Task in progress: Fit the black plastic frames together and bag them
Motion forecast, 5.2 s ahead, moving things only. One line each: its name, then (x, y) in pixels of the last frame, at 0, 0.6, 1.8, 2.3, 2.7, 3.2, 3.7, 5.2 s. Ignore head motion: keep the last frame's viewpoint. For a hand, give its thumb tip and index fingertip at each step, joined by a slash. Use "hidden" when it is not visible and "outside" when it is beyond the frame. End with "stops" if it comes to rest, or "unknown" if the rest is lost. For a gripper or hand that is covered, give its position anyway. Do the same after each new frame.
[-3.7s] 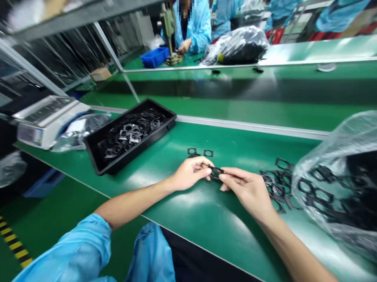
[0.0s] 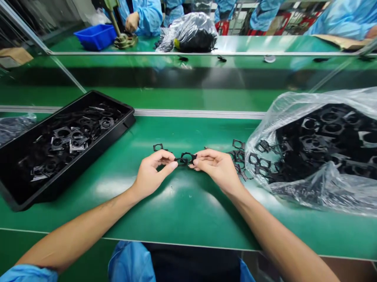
black plastic frame assembly: (186, 159) (183, 162) (181, 175) (180, 176) (185, 177) (183, 169) (183, 163) (183, 164)
right hand: (190, 159)/(195, 159) (186, 166)/(190, 163) (180, 177)/(182, 172) (181, 179)/(182, 177) (182, 182)/(187, 177) (187, 166)/(189, 167) (187, 162)/(185, 161) (191, 163)/(182, 161)

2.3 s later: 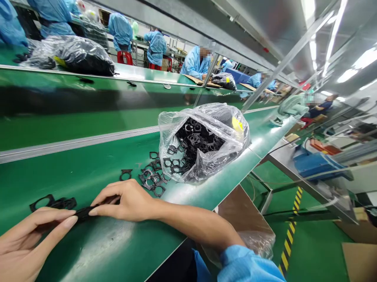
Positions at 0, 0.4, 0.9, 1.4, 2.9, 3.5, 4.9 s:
black plastic frame assembly: (84, 212) (87, 211) (79, 204) (79, 196) (78, 197) (78, 196) (77, 199)
right hand: (86, 216)/(89, 211) (79, 221)/(95, 208) (77, 198)/(91, 196) (84, 192)/(83, 191) (92, 190)/(74, 195) (91, 189)/(77, 193) (70, 201)/(87, 195)

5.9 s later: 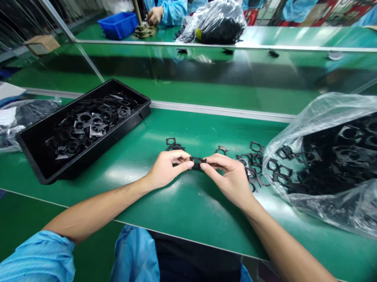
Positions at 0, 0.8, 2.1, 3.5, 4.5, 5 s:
right hand: (200, 162)/(198, 166) (200, 168)/(205, 173) (197, 165)/(194, 163) (198, 164)/(198, 159) (201, 164)/(194, 167) (200, 163)/(198, 169)

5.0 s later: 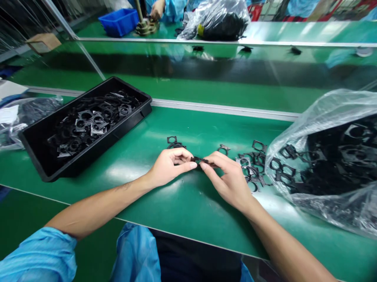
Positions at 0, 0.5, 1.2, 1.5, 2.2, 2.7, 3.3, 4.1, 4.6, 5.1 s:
black plastic frame assembly: (199, 161) (199, 164) (200, 164) (200, 166) (200, 165) (199, 166) (197, 175) (196, 161) stops
left hand: (199, 164)/(191, 163) (200, 163)/(194, 167) (198, 161)/(196, 160) (198, 162)/(195, 162) (198, 162)/(195, 162) (201, 170)/(194, 167) (198, 182)/(192, 175) (196, 159)/(193, 157) stops
right hand: (202, 162)/(200, 168) (201, 162)/(202, 172) (201, 162)/(202, 170) (200, 164)/(200, 171) (201, 161)/(200, 158) (197, 167)/(197, 167) (196, 176)/(199, 175) (198, 168)/(199, 164) (200, 165)/(201, 162) (201, 166)/(201, 164)

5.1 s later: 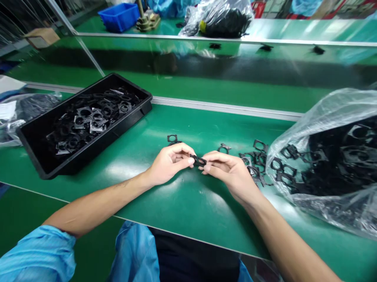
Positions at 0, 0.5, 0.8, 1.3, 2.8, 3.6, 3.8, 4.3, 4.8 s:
right hand: (202, 165)/(202, 163) (205, 158)/(209, 155) (193, 172)/(196, 172) (195, 170)/(192, 173) (199, 164)/(191, 164) (199, 163)/(198, 160) (199, 163)/(196, 161) (199, 162)/(199, 160) (200, 163)/(199, 157)

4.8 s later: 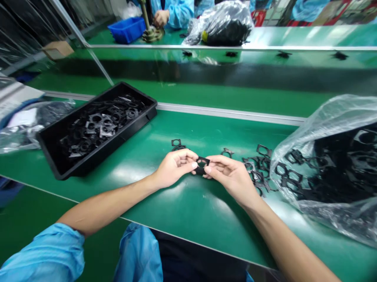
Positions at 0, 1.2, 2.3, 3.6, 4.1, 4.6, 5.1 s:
black plastic frame assembly: (201, 165) (183, 148) (196, 140) stops
black plastic ring frame with tab: (227, 154) (235, 161) (234, 162) (217, 153) (217, 155) (205, 168) (205, 168)
square black plastic frame: hidden hidden (174, 154) (193, 172) (193, 171) (197, 166) (199, 168)
left hand: (202, 164)/(198, 161) (188, 144)/(185, 145) (175, 152)/(176, 151) (192, 162)/(194, 164) (194, 165)/(192, 168) (196, 162)/(194, 163) (198, 164)/(195, 165)
right hand: (204, 168)/(203, 162) (230, 155)/(229, 157) (228, 155)/(230, 161) (217, 152)/(223, 158) (216, 154)/(221, 159) (201, 172)/(205, 170) (203, 170)/(206, 171)

